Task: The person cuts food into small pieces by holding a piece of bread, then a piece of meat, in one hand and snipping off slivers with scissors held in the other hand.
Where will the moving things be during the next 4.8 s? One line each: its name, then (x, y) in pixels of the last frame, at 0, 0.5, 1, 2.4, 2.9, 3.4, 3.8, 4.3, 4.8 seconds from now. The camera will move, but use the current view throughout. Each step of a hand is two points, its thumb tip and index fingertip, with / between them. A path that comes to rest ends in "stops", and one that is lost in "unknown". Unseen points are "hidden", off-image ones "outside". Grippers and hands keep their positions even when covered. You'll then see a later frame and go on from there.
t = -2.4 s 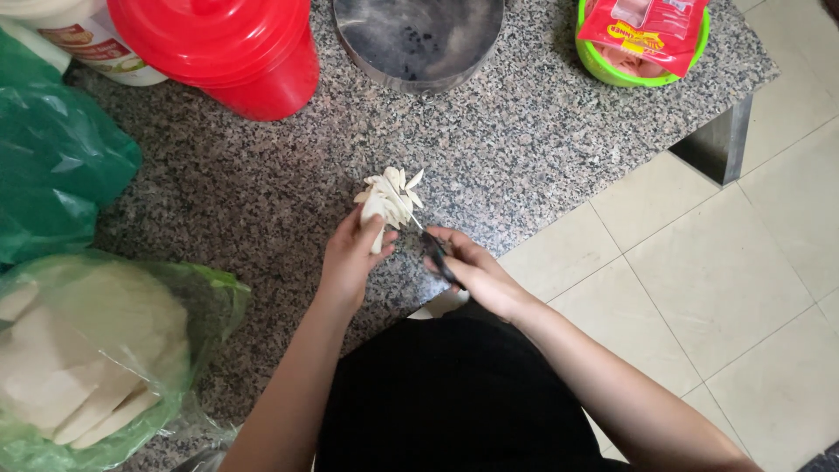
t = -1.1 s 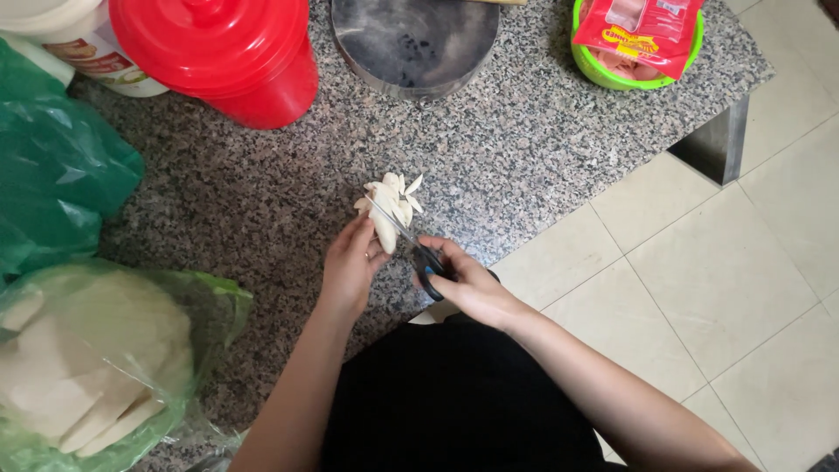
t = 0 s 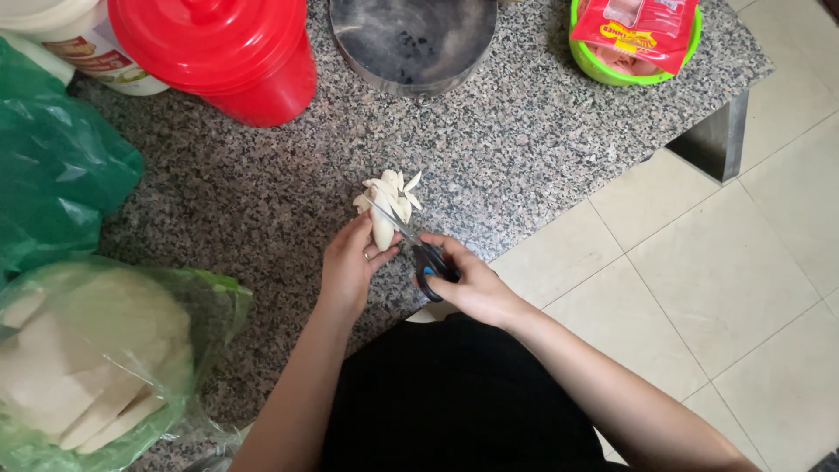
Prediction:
left hand: (365, 220)/(375, 211) (368, 219)/(380, 211) (382, 228)/(381, 209) (376, 226)/(376, 213) (367, 224)/(373, 206) (371, 226)/(377, 208) (369, 227)/(371, 207) stops

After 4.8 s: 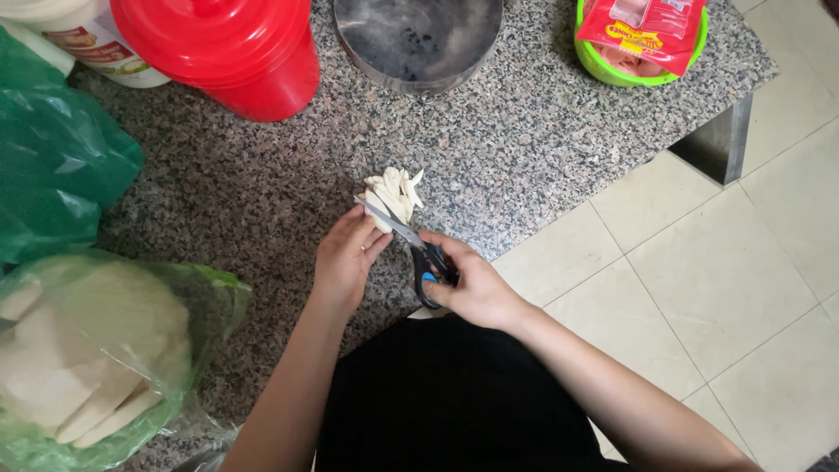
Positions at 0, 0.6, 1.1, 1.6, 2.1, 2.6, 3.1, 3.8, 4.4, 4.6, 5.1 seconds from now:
black and blue scissors: (419, 248) (421, 243) (416, 249) (419, 248) (416, 246) (420, 248) (419, 249) (420, 246) (416, 246) (417, 248) (427, 231)
left hand: (367, 219)/(367, 202) (363, 220)/(368, 202) (368, 221)/(371, 206) (362, 219)/(363, 199) (366, 221)/(369, 203) (362, 220)/(363, 202) (361, 218)/(363, 198) (365, 218)/(366, 203) (363, 215)/(365, 202) (363, 217)/(365, 199) (352, 212)/(359, 205)
right hand: (425, 287)/(423, 236) (425, 278)/(420, 237) (422, 289)/(421, 237) (431, 284)/(420, 240) (422, 290)/(422, 233) (433, 285)/(421, 239) (425, 289)/(421, 238) (429, 284)/(419, 239) (421, 289)/(417, 235) (423, 289)/(419, 236) (433, 267)/(429, 223)

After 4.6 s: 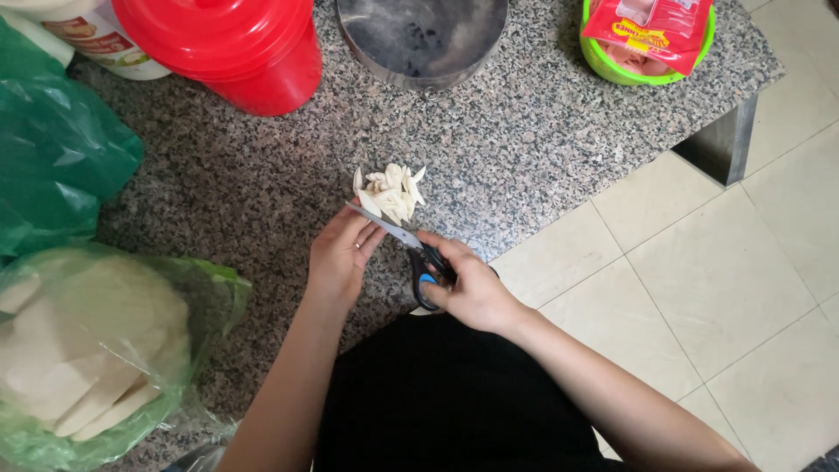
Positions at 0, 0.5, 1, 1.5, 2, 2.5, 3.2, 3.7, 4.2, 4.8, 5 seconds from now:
black and blue scissors: (417, 246) (428, 231) (444, 223) (465, 196) stops
long white bread strip: (97, 401) (97, 401) (97, 401) (97, 401) (97, 401) (97, 401) (76, 407) (74, 409) (80, 407) (83, 406) (76, 416)
left hand: (364, 215)/(366, 197) (352, 209)/(360, 203) (332, 209)/(345, 196) (320, 213)/(331, 202) (269, 239)/(275, 222) (58, 426)/(35, 415) outside (40, 471)/outside (48, 465)/(18, 468) (58, 451)/(33, 453) (52, 462)/(26, 464)
right hand: (423, 288)/(419, 235) (434, 266)/(430, 222) (446, 256)/(451, 221) (464, 233)/(485, 190) (436, 222)/(444, 180) (329, 274)/(324, 259) (241, 349)/(231, 338) (229, 366)/(219, 356) (233, 371)/(221, 362) (247, 365)/(236, 352) (249, 365)/(236, 353)

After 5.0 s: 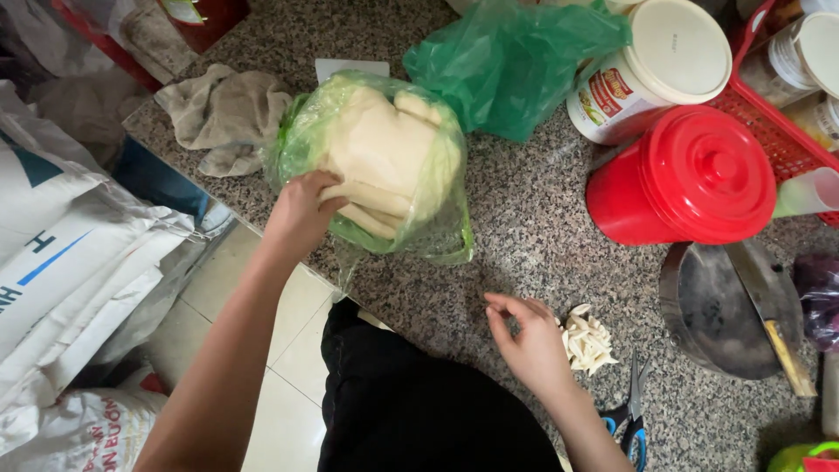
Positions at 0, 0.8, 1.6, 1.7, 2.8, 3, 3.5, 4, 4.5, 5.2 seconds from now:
black and blue scissors: (632, 413) (632, 413) (632, 413) (632, 413) (650, 417) (647, 413) (605, 406) (594, 395) (599, 405) (608, 402)
long white bread strip: (366, 197) (404, 260) (477, 298) (502, 310) (591, 372) (593, 370) (581, 360) (580, 356) (564, 356) (556, 348)
left hand: (345, 200)/(336, 183) (404, 294)/(395, 274) (462, 255)/(481, 255) (502, 267)/(521, 271) (626, 367)/(623, 360) (626, 369)/(624, 359) (616, 353)/(616, 333) (615, 351)/(617, 331) (594, 340)/(598, 344) (594, 318)/(600, 337)
right hand: (492, 313)/(491, 298) (419, 269)/(401, 220) (490, 329)/(484, 315) (509, 347)/(506, 332) (622, 426)/(671, 440) (630, 428)/(658, 436) (609, 417)/(611, 397) (594, 415)/(603, 387) (624, 422)/(606, 405) (630, 425)/(612, 414)

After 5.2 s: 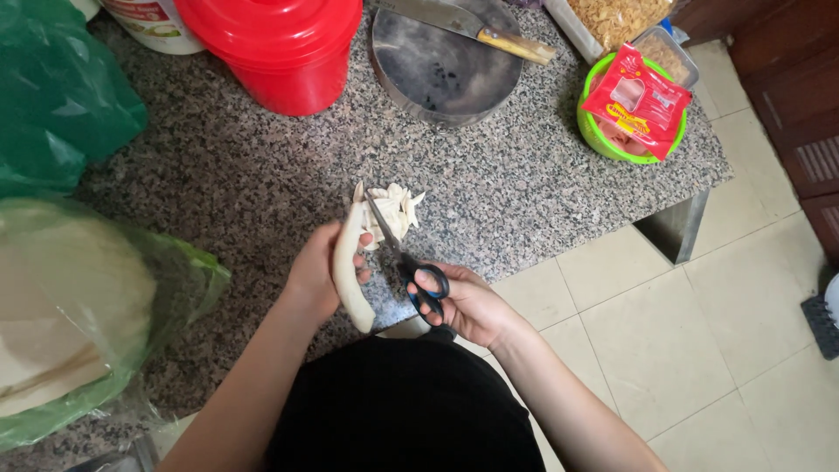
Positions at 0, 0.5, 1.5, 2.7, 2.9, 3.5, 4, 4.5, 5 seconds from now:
long white bread strip: (346, 266) (359, 264) (360, 258) (356, 258) (360, 260) (359, 252) stops
left hand: (335, 221)/(361, 223) (352, 223)/(368, 218) (346, 221)/(369, 218) (343, 216)/(363, 221) (363, 220)/(369, 221) (345, 217)/(364, 215) (354, 220)/(368, 217) (337, 219)/(362, 220) (360, 225)/(371, 225)
right hand: (423, 274)/(413, 273) (412, 280)/(401, 263) (409, 285)/(405, 262) (402, 286)/(399, 261) (398, 289)/(396, 258) (404, 286)/(401, 248) (404, 285)/(401, 249) stops

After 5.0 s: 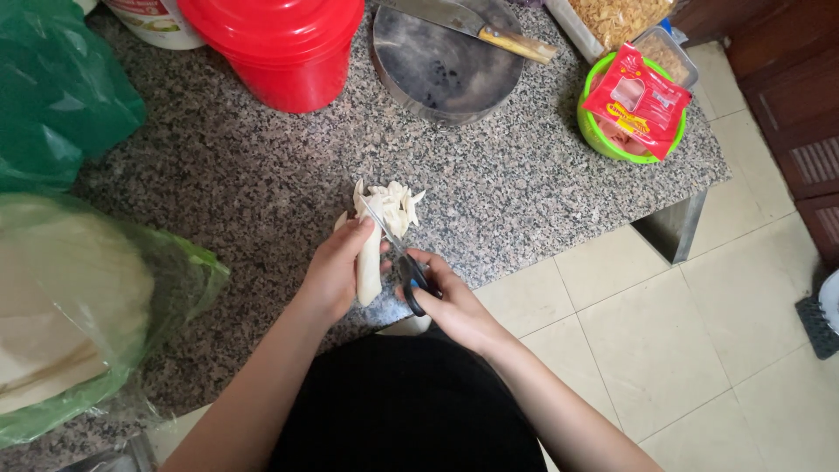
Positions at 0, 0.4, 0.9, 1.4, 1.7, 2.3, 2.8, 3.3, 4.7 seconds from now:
black and blue scissors: (404, 260) (406, 263) (405, 259) (410, 262) (410, 262) (408, 263) (407, 260) (412, 263) (422, 275)
long white bread strip: (368, 252) (361, 247) (373, 247) (365, 245) (373, 243) (361, 245) (369, 243) (369, 242) (386, 244)
left hand: (365, 223)/(376, 223) (349, 218)/(368, 219) (362, 218)/(377, 213) (347, 219)/(371, 218) (364, 219)/(377, 216) (349, 221)/(366, 220) (363, 223)/(374, 216) (359, 219)/(372, 218) (383, 227)/(391, 219)
right hand: (407, 288)/(404, 254) (410, 291)/(407, 253) (410, 287)/(409, 250) (411, 287)/(410, 250) (419, 280)/(412, 253) (414, 291)/(409, 253) (408, 286)/(405, 252) (414, 294)/(410, 258) (426, 291)/(419, 267)

